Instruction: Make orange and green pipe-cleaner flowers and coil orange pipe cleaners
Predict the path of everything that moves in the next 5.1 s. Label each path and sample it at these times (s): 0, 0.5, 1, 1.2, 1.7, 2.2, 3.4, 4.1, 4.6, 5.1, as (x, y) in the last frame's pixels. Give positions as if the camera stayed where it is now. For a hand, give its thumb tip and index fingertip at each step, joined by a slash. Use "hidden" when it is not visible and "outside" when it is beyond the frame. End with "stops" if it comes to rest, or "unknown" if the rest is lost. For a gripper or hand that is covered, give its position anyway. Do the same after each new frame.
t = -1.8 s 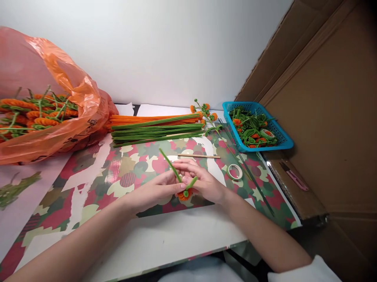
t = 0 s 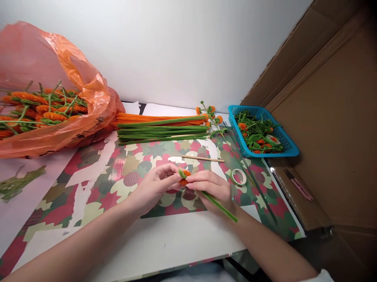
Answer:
left hand: (184, 175)/(181, 178) (187, 174)/(181, 180) (190, 174)/(184, 179) (188, 172)/(183, 176) (188, 172)/(183, 177) (187, 175)/(183, 180) (180, 182)/(185, 187) (184, 171)/(184, 175) (189, 177)/(190, 171) (188, 173)/(190, 169)
right hand: (194, 187)/(184, 189) (191, 188)/(186, 190) (191, 185)/(182, 192) (192, 184)/(181, 189) (194, 180)/(183, 183) (193, 179)/(197, 181) (188, 180)/(188, 184) (192, 175)/(184, 166) (190, 177)/(190, 179) (191, 173)/(192, 176)

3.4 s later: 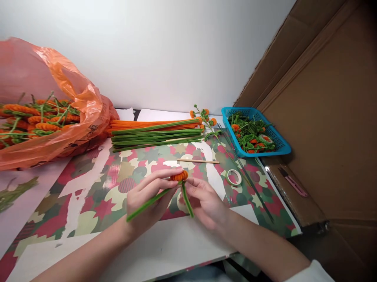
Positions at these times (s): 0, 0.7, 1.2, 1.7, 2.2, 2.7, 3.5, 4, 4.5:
left hand: (174, 186)/(179, 190) (178, 175)/(179, 179) (183, 180)/(184, 174) (182, 177)/(185, 172) (177, 173)/(182, 182) (179, 177)/(185, 172) (176, 173)/(176, 170) (176, 176)/(178, 177) (178, 181)/(187, 176)
right hand: (182, 183)/(182, 187) (186, 178)/(178, 170) (185, 180)/(185, 182) (185, 176)/(187, 179) (181, 179)/(179, 175) (183, 179)/(187, 178) (181, 183)/(179, 182) (181, 188)/(178, 187) (182, 191)/(180, 192)

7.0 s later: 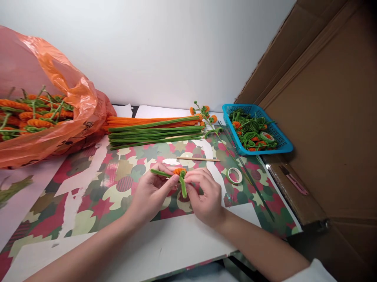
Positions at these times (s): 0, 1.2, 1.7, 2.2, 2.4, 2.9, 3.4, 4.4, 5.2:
left hand: (179, 175)/(173, 180) (180, 177)/(172, 184) (182, 179)/(182, 177) (181, 182)/(187, 178) (182, 175)/(184, 173) (183, 178)/(182, 184) (181, 183)/(186, 178) (179, 171)/(173, 175) (182, 175)/(180, 181)
right hand: (188, 181)/(184, 185) (188, 184)/(178, 190) (189, 181)/(188, 186) (185, 178)/(194, 177) (191, 174)/(193, 168) (187, 179)/(185, 184) (188, 176)/(186, 182) (185, 182)/(180, 183) (185, 176)/(184, 182)

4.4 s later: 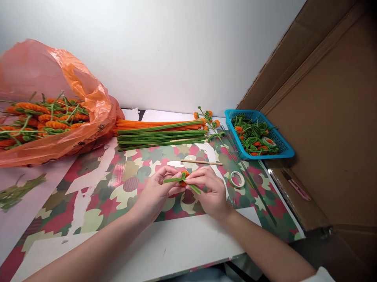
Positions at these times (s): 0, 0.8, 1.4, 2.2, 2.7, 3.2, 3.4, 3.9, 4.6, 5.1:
left hand: (184, 173)/(178, 177) (187, 177)/(185, 183) (186, 181)/(184, 185) (189, 179)/(187, 175) (188, 177)/(183, 179) (190, 180)/(184, 183) (189, 178)/(183, 179) (189, 177)/(185, 178) (188, 175)/(181, 187) (185, 179)/(183, 189)
right hand: (190, 183)/(185, 184) (189, 178)/(188, 184) (190, 177)/(190, 184) (190, 174)/(188, 173) (192, 173)/(191, 175) (191, 175)/(193, 182) (188, 179)/(191, 173) (196, 176)/(183, 179) (194, 177)/(193, 179) (190, 178)/(201, 180)

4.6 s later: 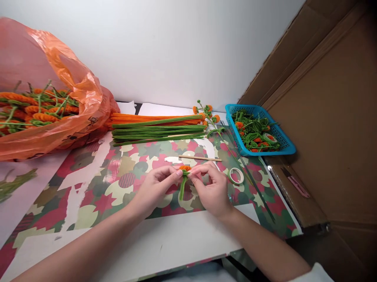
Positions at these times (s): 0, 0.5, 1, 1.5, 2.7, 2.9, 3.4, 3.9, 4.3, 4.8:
left hand: (185, 171)/(179, 183) (182, 176)/(180, 186) (184, 169)/(179, 182) (185, 170)/(179, 181) (181, 173)/(174, 182) (179, 174)/(175, 183) (182, 169)/(179, 179) (183, 173)/(175, 184) (184, 178)/(179, 186) (179, 172)/(178, 174)
right hand: (192, 173)/(190, 176) (187, 174)/(199, 176) (188, 174)/(198, 171) (188, 174)/(193, 173) (189, 173)/(184, 177) (186, 174)/(186, 181) (196, 166)/(194, 167) (189, 173)/(186, 177) (188, 169)/(187, 177) (186, 173)/(185, 169)

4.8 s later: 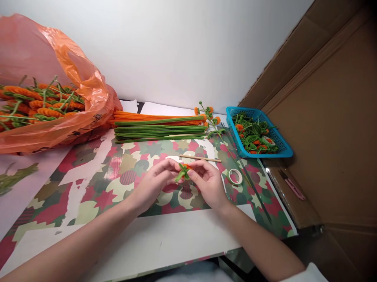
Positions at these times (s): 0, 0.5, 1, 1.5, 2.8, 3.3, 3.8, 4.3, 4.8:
orange pipe-cleaner flower with green stem: (184, 171) (186, 172) (185, 174) (183, 180) (182, 169) (182, 170) (180, 186) (182, 173) (184, 175)
left hand: (181, 170)/(179, 173) (187, 175)/(183, 175) (187, 175)/(180, 177) (184, 184)/(181, 186) (177, 171)/(178, 177) (178, 172)/(180, 177) (181, 182)/(178, 185) (177, 174)/(179, 180) (179, 176)/(181, 177)
right hand: (187, 172)/(186, 168) (187, 175)/(182, 169) (191, 176)/(186, 179) (190, 181)/(186, 186) (193, 174)/(186, 176) (188, 176)/(188, 174) (191, 179)/(182, 181) (184, 179)/(188, 187) (192, 174)/(191, 179)

